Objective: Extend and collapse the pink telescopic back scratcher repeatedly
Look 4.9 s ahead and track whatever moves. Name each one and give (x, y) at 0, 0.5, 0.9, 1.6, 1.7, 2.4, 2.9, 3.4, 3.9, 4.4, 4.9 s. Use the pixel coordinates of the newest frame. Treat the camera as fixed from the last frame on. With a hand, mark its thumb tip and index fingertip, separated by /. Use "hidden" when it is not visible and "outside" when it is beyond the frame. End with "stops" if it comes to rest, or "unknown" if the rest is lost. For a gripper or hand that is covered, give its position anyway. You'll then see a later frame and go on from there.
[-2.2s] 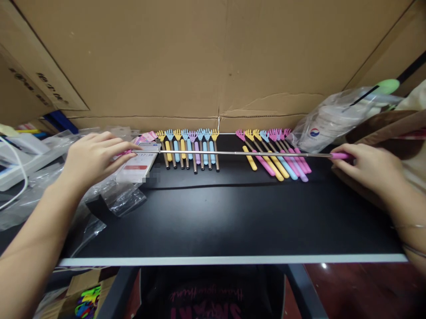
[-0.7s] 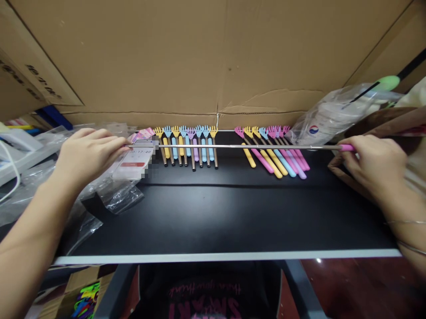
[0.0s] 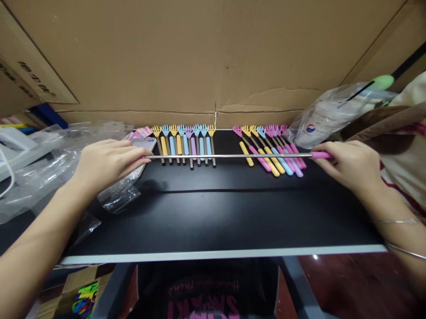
pink telescopic back scratcher: (232, 156) (227, 152) (228, 153) (224, 149) (224, 150) (225, 147) (226, 146) (229, 159) stops
left hand: (148, 159)/(146, 155) (141, 147)/(138, 140) (136, 143)/(136, 142) (138, 142)/(136, 137) (141, 145)/(139, 140) (146, 151)/(137, 147) (137, 146)/(127, 138) (163, 163)/(164, 155) (176, 162)/(176, 155) (186, 160)/(184, 153) (200, 161)/(200, 157)
right hand: (313, 156)/(315, 153) (311, 159)/(314, 156) (311, 159)/(325, 147) (323, 147)/(327, 147) (322, 147)/(325, 147) (325, 139)/(326, 144) (324, 149)/(321, 147) (305, 160)/(299, 162) (293, 156)/(290, 164) (282, 157)/(282, 166) (269, 158)/(267, 171)

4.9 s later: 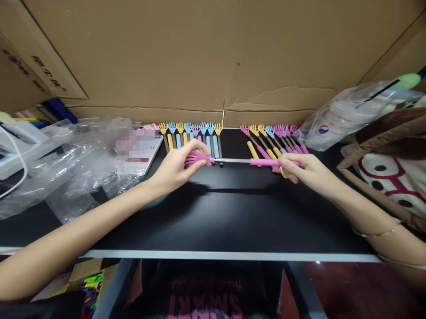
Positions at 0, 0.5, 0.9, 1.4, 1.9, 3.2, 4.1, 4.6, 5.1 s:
pink telescopic back scratcher: (240, 161) (243, 162) (240, 162) (235, 164) (236, 167) (255, 149) (248, 143) (246, 149) (242, 154)
left hand: (208, 161)/(208, 157) (210, 167)/(210, 161) (210, 160)/(207, 159) (208, 162)/(214, 162) (222, 167)/(214, 168) (181, 150)/(176, 151) (143, 139)/(141, 137) (146, 148)/(144, 145) (150, 153)/(141, 146)
right hand: (280, 160)/(277, 173) (278, 160)/(278, 168) (260, 164)/(258, 160) (240, 165)/(240, 164) (239, 169)/(238, 166) (299, 150)/(302, 148) (338, 151)/(334, 149) (331, 155)/(334, 156) (320, 163)/(330, 161)

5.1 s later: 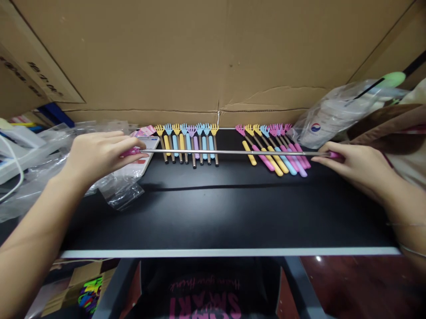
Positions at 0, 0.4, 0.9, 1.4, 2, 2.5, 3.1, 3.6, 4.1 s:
pink telescopic back scratcher: (236, 152) (239, 152) (237, 153) (239, 152) (239, 153) (238, 154) (234, 158) (233, 158) (235, 165)
left hand: (146, 154)/(138, 148) (147, 152)/(136, 147) (148, 155)/(140, 153) (146, 153)/(140, 153) (147, 154)/(140, 155) (148, 156)/(140, 156) (163, 159)/(155, 162) (164, 160)/(157, 163) (188, 165)/(174, 169)
right hand: (313, 160)/(323, 158) (321, 155)/(335, 154) (322, 157)/(326, 156) (337, 147)/(346, 149) (335, 146)/(346, 148) (330, 149)/(339, 155) (307, 161)/(304, 157) (300, 165)/(302, 160) (282, 171)/(281, 168)

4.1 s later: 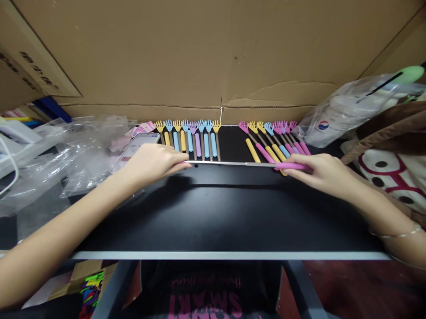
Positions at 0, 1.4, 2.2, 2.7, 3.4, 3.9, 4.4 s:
pink telescopic back scratcher: (238, 164) (250, 148) (245, 155) (247, 156) (245, 159) (239, 150) (245, 151)
left hand: (190, 163)/(174, 168) (180, 144)/(182, 150) (189, 157)/(185, 162) (191, 156)/(186, 161) (188, 154)/(184, 157) (185, 149)/(181, 154) (185, 147)/(180, 153)
right hand: (288, 172)/(286, 168) (307, 157)/(309, 148) (301, 158)/(301, 150) (304, 159)/(300, 154) (294, 167)/(287, 162) (358, 123)/(328, 121) (319, 140)/(309, 136)

